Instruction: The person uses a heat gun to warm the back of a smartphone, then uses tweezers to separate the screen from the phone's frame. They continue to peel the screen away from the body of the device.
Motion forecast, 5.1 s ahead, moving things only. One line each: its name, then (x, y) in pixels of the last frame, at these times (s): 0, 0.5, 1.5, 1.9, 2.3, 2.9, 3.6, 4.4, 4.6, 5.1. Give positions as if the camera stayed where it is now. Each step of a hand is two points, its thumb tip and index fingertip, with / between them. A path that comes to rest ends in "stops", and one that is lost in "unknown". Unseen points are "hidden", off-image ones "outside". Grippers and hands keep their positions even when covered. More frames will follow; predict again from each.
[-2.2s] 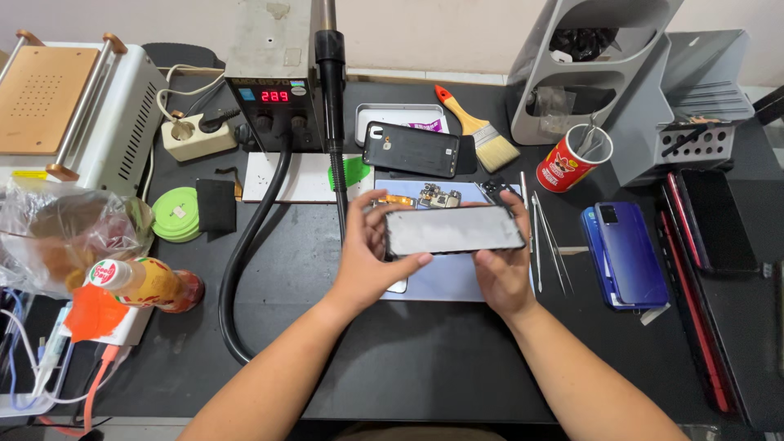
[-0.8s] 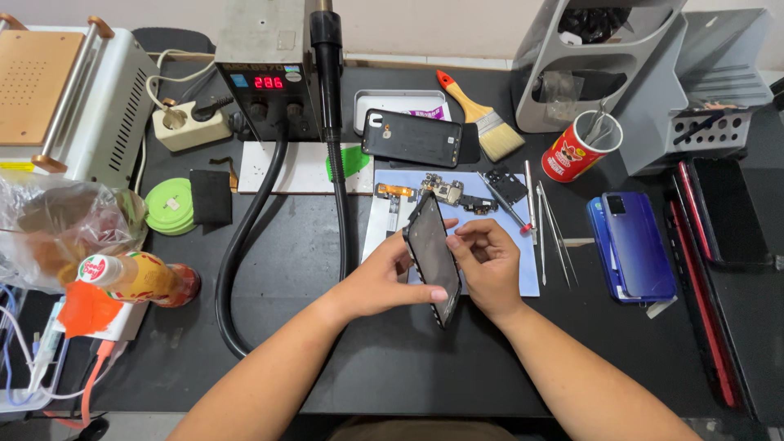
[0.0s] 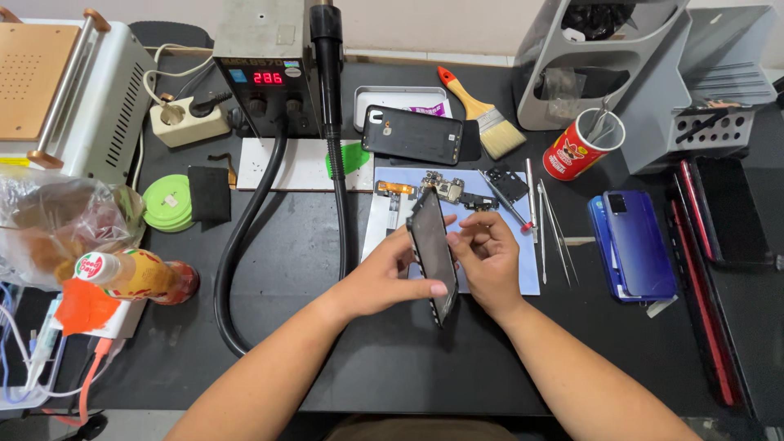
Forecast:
black phone frame with grey inner face: (432, 255) (395, 232) (419, 249) stops
left hand: (440, 293)/(454, 231) (400, 230)/(419, 205) (429, 261)/(439, 250) (425, 261)/(427, 218) (431, 261)/(436, 240) (429, 261)/(438, 233) (428, 259)/(435, 230) stops
right hand: (451, 240)/(462, 225) (444, 248)/(457, 229) (441, 245)/(443, 255) (440, 247)/(443, 260) (441, 248)/(441, 261) (445, 245)/(442, 258) (441, 246)/(443, 259) (439, 245)/(439, 259) (439, 245)/(439, 260) (438, 251)/(440, 264)

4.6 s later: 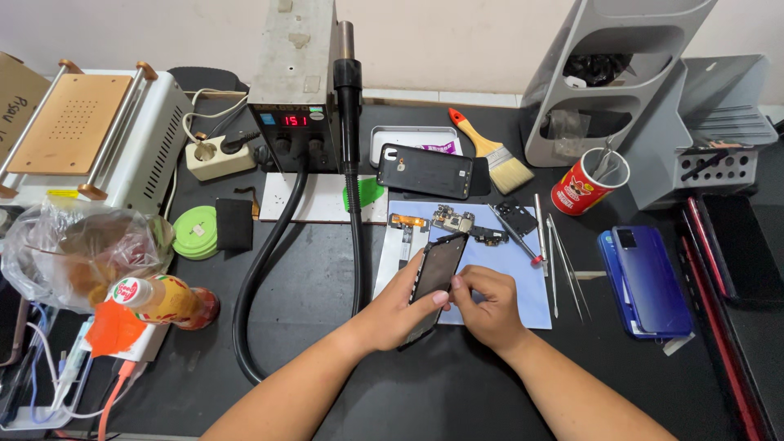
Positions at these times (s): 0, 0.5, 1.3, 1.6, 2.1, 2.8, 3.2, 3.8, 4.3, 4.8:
black phone frame with grey inner face: (432, 288) (432, 286) (429, 282) (419, 278) (405, 265) (405, 268) (408, 270) stops
left hand: (445, 296)/(451, 258) (442, 292)/(451, 259) (435, 285)/(445, 259) (420, 269)/(440, 271) (393, 245)/(431, 259) (394, 252)/(431, 260) (406, 267)/(431, 262) (416, 273)/(433, 269) (416, 272)/(431, 267) (417, 270)/(431, 262)
right hand: (453, 278)/(453, 293) (452, 284)/(454, 297) (456, 280)/(453, 294) (452, 287)/(447, 291) (447, 287)/(443, 279) (447, 289)/(446, 282) (448, 290)/(446, 286) (449, 289)/(446, 286) (447, 287)/(445, 284) (447, 288)/(454, 280)

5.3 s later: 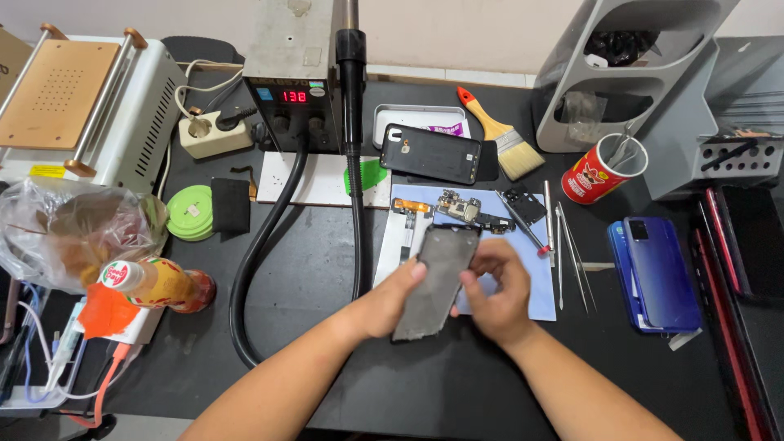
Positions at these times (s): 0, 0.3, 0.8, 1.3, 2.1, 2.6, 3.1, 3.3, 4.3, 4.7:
black phone frame with grey inner face: (436, 282) (425, 264) (435, 276) (428, 271) (442, 293) (437, 285) (435, 282) (430, 276) (432, 283) (432, 283)
left hand: (417, 264)/(457, 276) (401, 250)/(448, 259) (421, 273)/(457, 262) (409, 263)/(453, 249) (454, 329)/(444, 255) (447, 310)/(444, 261) (445, 301)/(442, 256) (437, 289)/(435, 254) (439, 302)/(438, 257) (440, 306)/(441, 258)
right hand: (460, 274)/(475, 254) (458, 275)/(462, 261) (458, 272)/(459, 278) (458, 274)/(460, 278) (461, 272)/(465, 279) (452, 260)/(463, 274) (448, 257)/(462, 273) stops

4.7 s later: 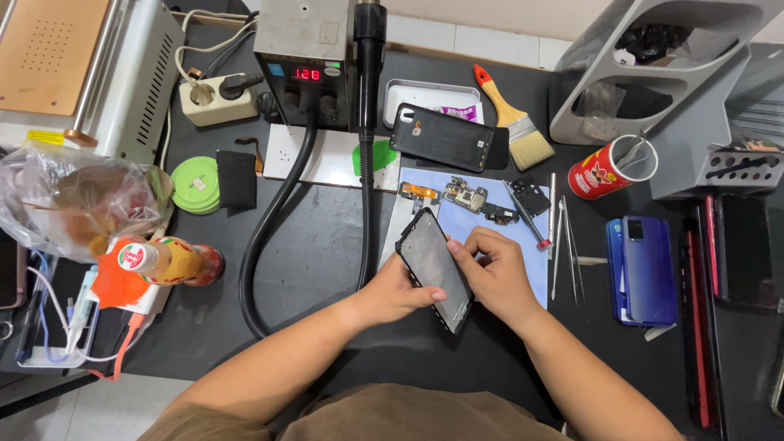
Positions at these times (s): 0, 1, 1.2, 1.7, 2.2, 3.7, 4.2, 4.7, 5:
right hand: (450, 246)/(464, 262) (450, 251)/(459, 258) (448, 258)/(452, 254) (447, 255)/(455, 250) (448, 257)/(454, 251) (451, 252)/(457, 239) stops

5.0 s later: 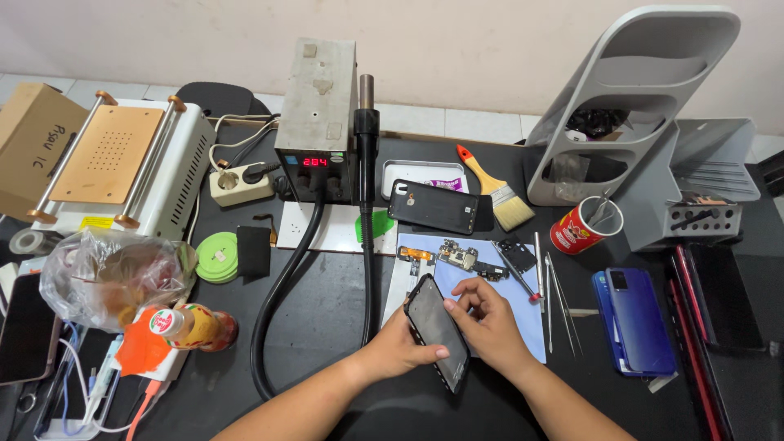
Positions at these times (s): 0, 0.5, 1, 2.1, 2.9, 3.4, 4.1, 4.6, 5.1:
black phone frame with grey inner face: (436, 333) (437, 329) (430, 321) (477, 304) (470, 323) (473, 325) (473, 329) (468, 327) (467, 327)
silver phone screen panel with orange flex cable: (402, 288) (402, 288) (402, 288) (402, 288) (411, 275) (405, 274) stops
left hand: (445, 351)/(441, 298) (443, 339)/(440, 295) (442, 339)/(428, 295) (432, 332)/(419, 281) (443, 348)/(461, 320) (411, 320)/(422, 289) (456, 361)/(466, 325) (446, 351)/(463, 333) (443, 346)/(462, 326)
right hand: (448, 305)/(455, 298) (448, 306)/(453, 295) (461, 366)/(467, 307) (484, 338)/(489, 302) (478, 357)/(477, 319) (486, 359)/(481, 323) (484, 360)/(480, 327) (485, 357)/(478, 325) (489, 353)/(482, 327)

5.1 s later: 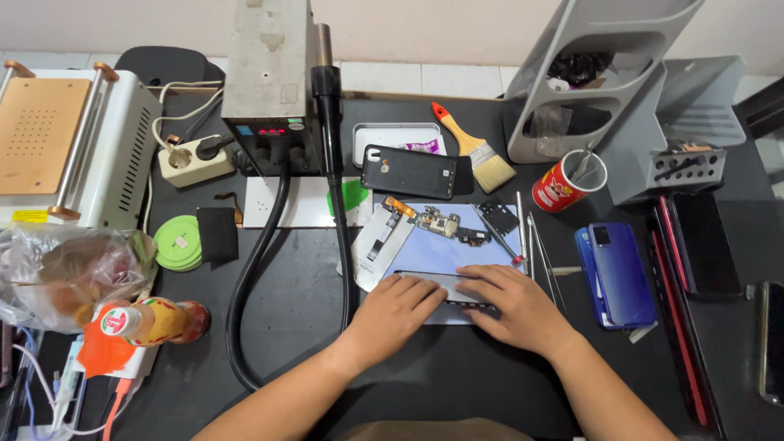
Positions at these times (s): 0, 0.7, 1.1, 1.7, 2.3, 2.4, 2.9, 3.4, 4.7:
left hand: (423, 312)/(441, 290) (424, 311)/(437, 289) (422, 309)/(435, 286) (416, 320)/(434, 303) (438, 341)/(431, 333) (441, 341)/(417, 341) (421, 306)/(432, 285) (408, 305)/(425, 285) (410, 310)/(427, 291)
right hand: (470, 314)/(461, 289) (469, 315)/(452, 292) (463, 311)/(447, 286) (467, 300)/(451, 279) (466, 300)/(450, 278) (466, 301)/(450, 278) (463, 304)/(446, 281) (492, 418)/(502, 402) outside

